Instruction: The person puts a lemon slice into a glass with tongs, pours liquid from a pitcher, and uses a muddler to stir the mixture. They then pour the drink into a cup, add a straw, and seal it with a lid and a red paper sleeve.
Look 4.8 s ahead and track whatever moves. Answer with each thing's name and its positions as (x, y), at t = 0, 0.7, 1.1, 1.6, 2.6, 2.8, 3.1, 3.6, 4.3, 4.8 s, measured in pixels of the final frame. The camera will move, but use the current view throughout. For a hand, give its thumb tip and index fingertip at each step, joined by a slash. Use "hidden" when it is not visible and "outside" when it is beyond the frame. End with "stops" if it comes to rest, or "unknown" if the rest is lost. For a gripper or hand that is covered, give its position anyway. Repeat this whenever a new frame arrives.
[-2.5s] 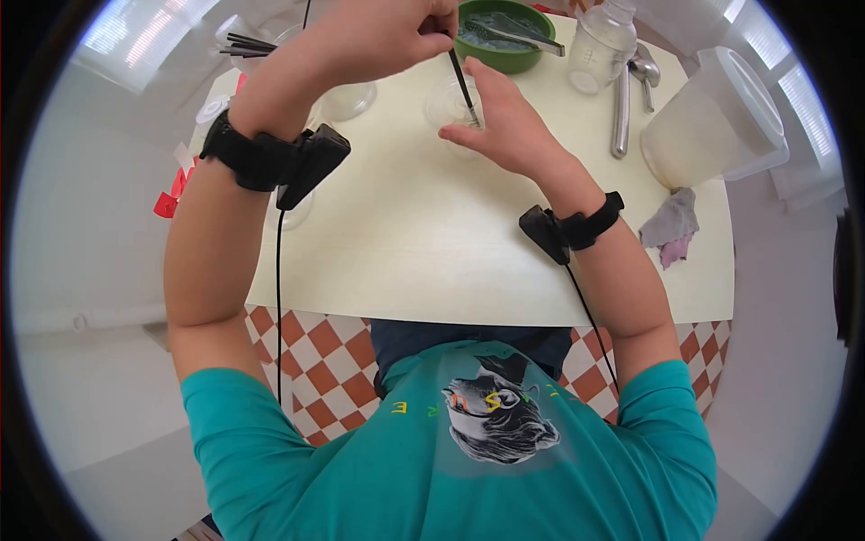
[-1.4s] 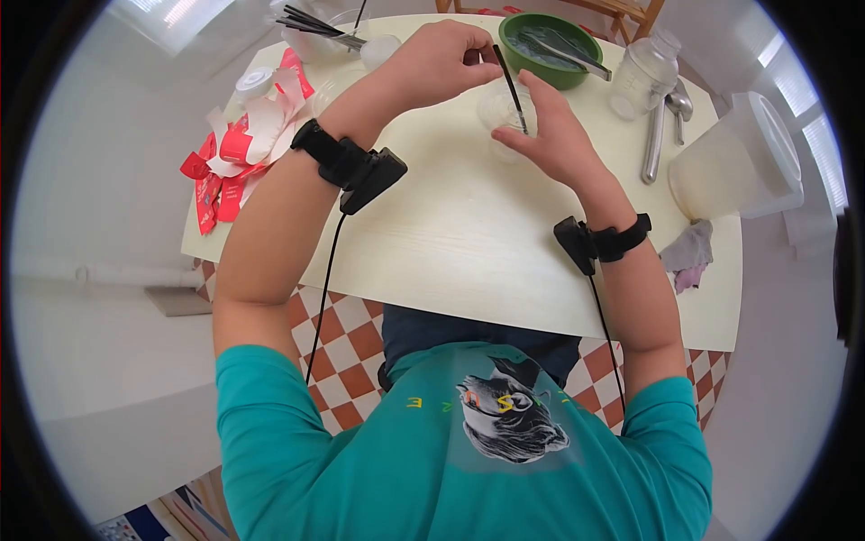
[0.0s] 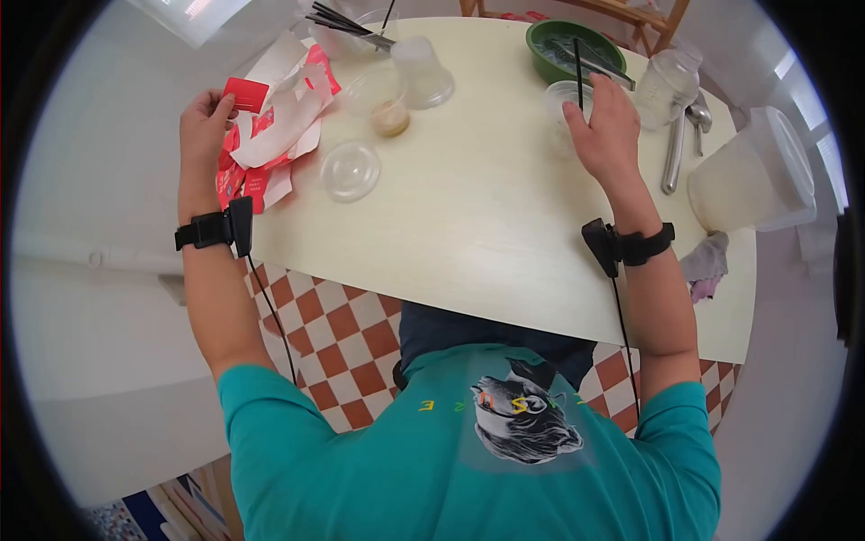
black straw: (578, 76) (578, 76) (578, 76) (578, 76) (578, 76) (578, 76) (578, 76) (578, 76) (598, 67) (554, 78)
clear plastic cup with lid: (568, 116) hidden hidden hidden hidden hidden hidden (576, 105) (575, 102) (533, 110)
red paper sleeve: (268, 119) (608, 86) (579, 88) (580, 102) (582, 107) (581, 104) (581, 91) (508, 85) (502, 117) (508, 131)
left hand: (230, 94)/(233, 97) (516, 62)/(505, 66) (559, 70)/(548, 73) (569, 79)/(568, 80) (560, 89)/(572, 76) (560, 89)/(576, 74) (550, 79)/(557, 39) (514, 133)/(506, 50) (515, 150)/(508, 92) (535, 167)/(532, 94)
right hand: (568, 103)/(591, 75) (629, 119)/(606, 45) (575, 124)/(596, 101) (578, 125)/(587, 121) (575, 122)/(594, 124) (570, 113)/(585, 115) (570, 123)/(591, 127) (580, 101)/(590, 90) (569, 118)/(601, 78) (520, 143)/(551, 84)

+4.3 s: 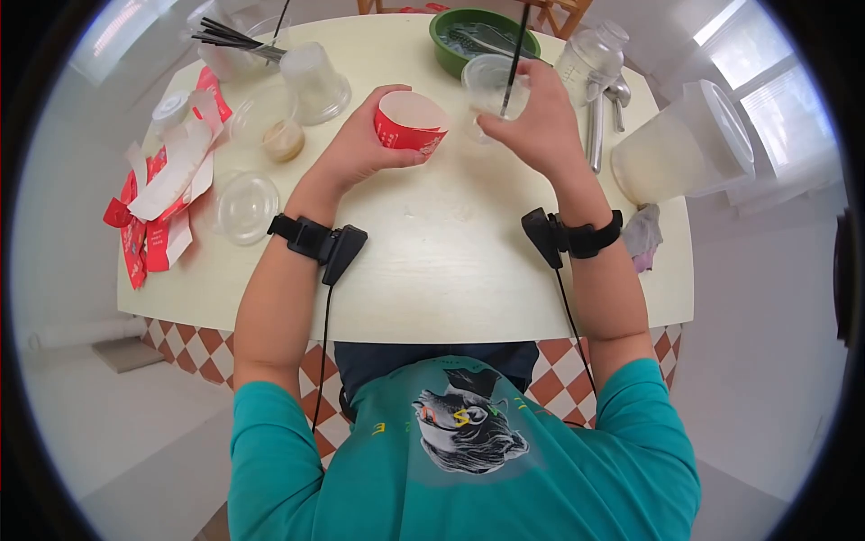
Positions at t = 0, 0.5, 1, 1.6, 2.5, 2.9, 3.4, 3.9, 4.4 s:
black straw: (516, 57) (472, 75) (453, 82) (444, 88) (473, 79) (422, 53) outside outside outside
clear plastic cup with lid: (492, 97) (448, 115) (437, 130) (438, 139) (464, 125) (422, 103) (375, 34) (379, 15) (395, 15)
red paper sleeve: (411, 127) (420, 143) (429, 153) (432, 161) (462, 149) (419, 125) (372, 54) (377, 33) (384, 32)
left hand: (426, 159)/(413, 94) (452, 178)/(443, 94) (454, 184)/(447, 103) (444, 183)/(439, 108) (442, 162)/(445, 106) (349, 84)/(340, 54) (257, 66)/(250, 55) (257, 73)/(251, 62) (254, 71)/(250, 63)
right hand: (485, 115)/(519, 67) (435, 155)/(465, 82) (434, 137)/(450, 99) (436, 142)/(463, 105) (478, 156)/(485, 139) (441, 153)/(435, 109) (382, 70)/(384, 31) (392, 37)/(387, 4) (316, 78)/(287, 54)

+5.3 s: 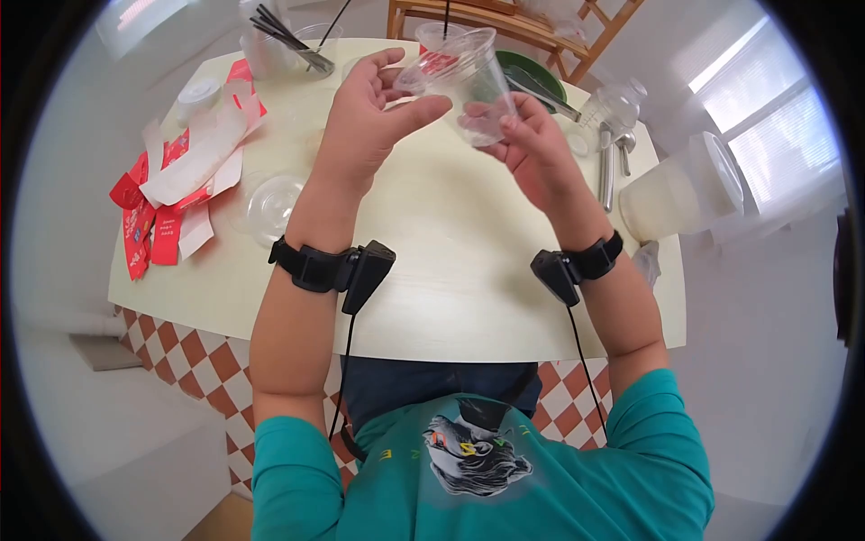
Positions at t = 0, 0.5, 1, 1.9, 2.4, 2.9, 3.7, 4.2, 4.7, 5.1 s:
empty clear plastic cup: (466, 87) (471, 146) (464, 155) (427, 126) stops
clear measuring shaker glass: (603, 120) (603, 120) (603, 120) (603, 120) (600, 122) (598, 151) (534, 211) (533, 221) stops
clear domed shaker lid: (626, 97) (626, 97) (626, 97) (626, 97) (623, 95) (629, 125) (558, 182) (571, 194) (584, 155) (574, 159)
left hand: (438, 99)/(398, 49) (487, 182)/(470, 116) (477, 192)/(462, 133) (447, 154)/(413, 106) (440, 158)/(395, 96) (478, 157)/(442, 75) (518, 257)/(526, 179) (521, 267)/(532, 186) (514, 269)/(529, 186) (508, 264)/(523, 163)
right hand: (501, 117)/(494, 98) (477, 198)/(486, 161) (472, 204)/(479, 165) (536, 156)/(545, 129) (587, 105)/(644, 91) (593, 143)/(633, 122) (521, 238)/(551, 163) (548, 258)/(561, 164) (564, 175)/(592, 140) (557, 181)/(588, 151)

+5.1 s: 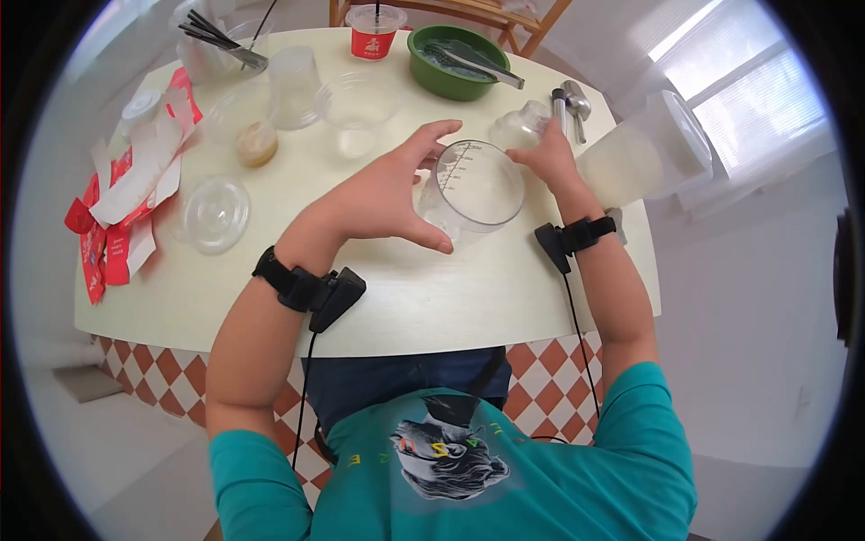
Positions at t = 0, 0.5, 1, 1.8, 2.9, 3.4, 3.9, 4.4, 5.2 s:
clear cup of lemon slices: (245, 124) (245, 124) (245, 124) (245, 124) (339, 151) (351, 153) (352, 155) (327, 141) (265, 131)
metal tongs: (482, 66) (482, 66) (482, 66) (472, 64) (478, 59) (393, 125) (389, 122) (504, 87) (538, 75)
lemon slice: hidden hidden hidden hidden (335, 166) (342, 161) (345, 158) (430, 98) (436, 215)
left hand: (447, 245)/(458, 134) (369, 130)/(353, 108) (376, 126)/(368, 93) (276, 138)/(248, 83) (351, 191)/(313, 83) (360, 197)/(347, 82) (359, 198)/(349, 81) (344, 172)/(312, 83) (284, 129)/(238, 95)
right hand: (506, 154)/(539, 121) (513, 154)/(531, 100) (521, 139)/(540, 95) (475, 75)/(493, 71) (528, 72)/(520, 47) (432, 110)/(417, 95) (450, 99)/(459, 93) (585, 85)/(561, 69) (585, 86)/(577, 76)

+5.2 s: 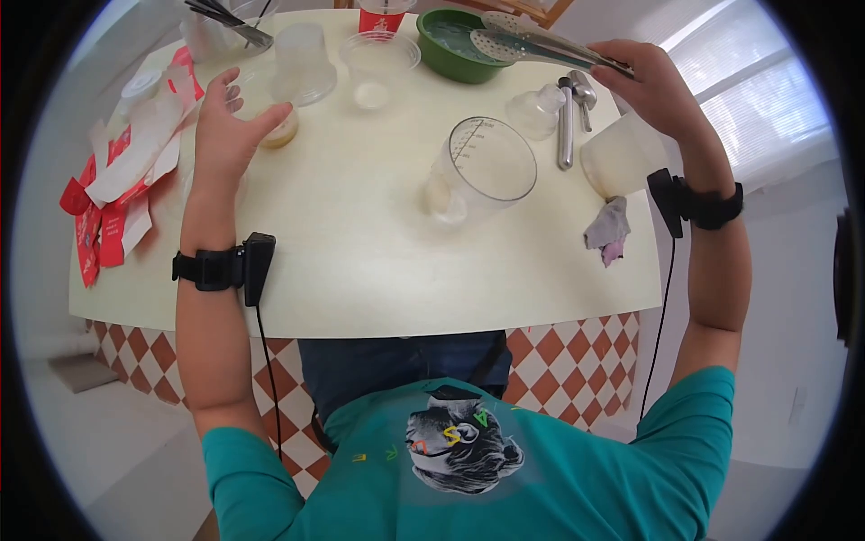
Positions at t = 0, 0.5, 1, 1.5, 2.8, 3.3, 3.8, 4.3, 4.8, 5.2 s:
clear measuring shaker glass: (480, 169) (480, 169) (480, 169) (480, 169) (453, 153) (460, 157) (468, 152) (454, 154) stops
clear cup of lemon slices: (265, 105) (248, 98) (248, 90) stops
metal tongs: (547, 47) (480, 40) (470, 39) (484, 46) stops
steel muddler with black tip: (565, 124) (565, 124) (565, 124) (565, 124) (677, 127) (562, 121) (503, 109) (518, 98) (648, 164) (552, 117)
left hand: (284, 103)/(238, 70) (253, 97)/(213, 76) (238, 92)/(209, 72) (448, 206)/(430, 87) (466, 193)/(462, 71) (477, 192)/(466, 75) (484, 194)/(478, 75) (467, 194)/(458, 79) stops
right hand: (593, 68)/(585, 59) (498, 51)/(515, 54) (490, 51)/(506, 53) (572, 171)/(559, 152) (721, 133)/(726, 119) (627, 42)/(618, 18) (545, 54)/(542, 22) (509, 58)/(538, 24) (795, 188)/(833, 210) (501, 82)/(539, 47)

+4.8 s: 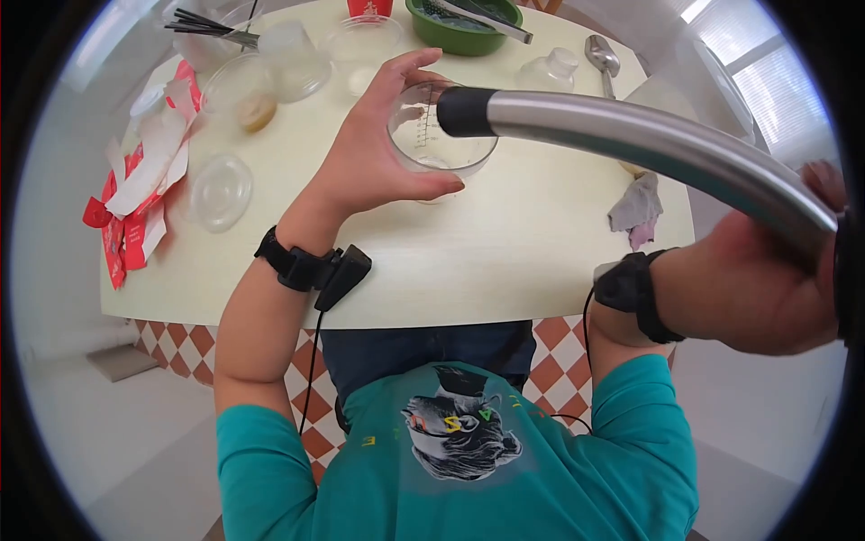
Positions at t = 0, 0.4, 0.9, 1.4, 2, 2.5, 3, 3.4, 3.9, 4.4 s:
metal tongs: (484, 20) (484, 20) (484, 20) (484, 20) (484, 20) (484, 20) (484, 20) (484, 20) (468, 14) (468, 1)
steel muddler with black tip: (649, 135) (432, 93) (693, 41) (724, 58) (595, 57) (572, 72) (570, 71) (571, 73) (550, 90) (550, 90)

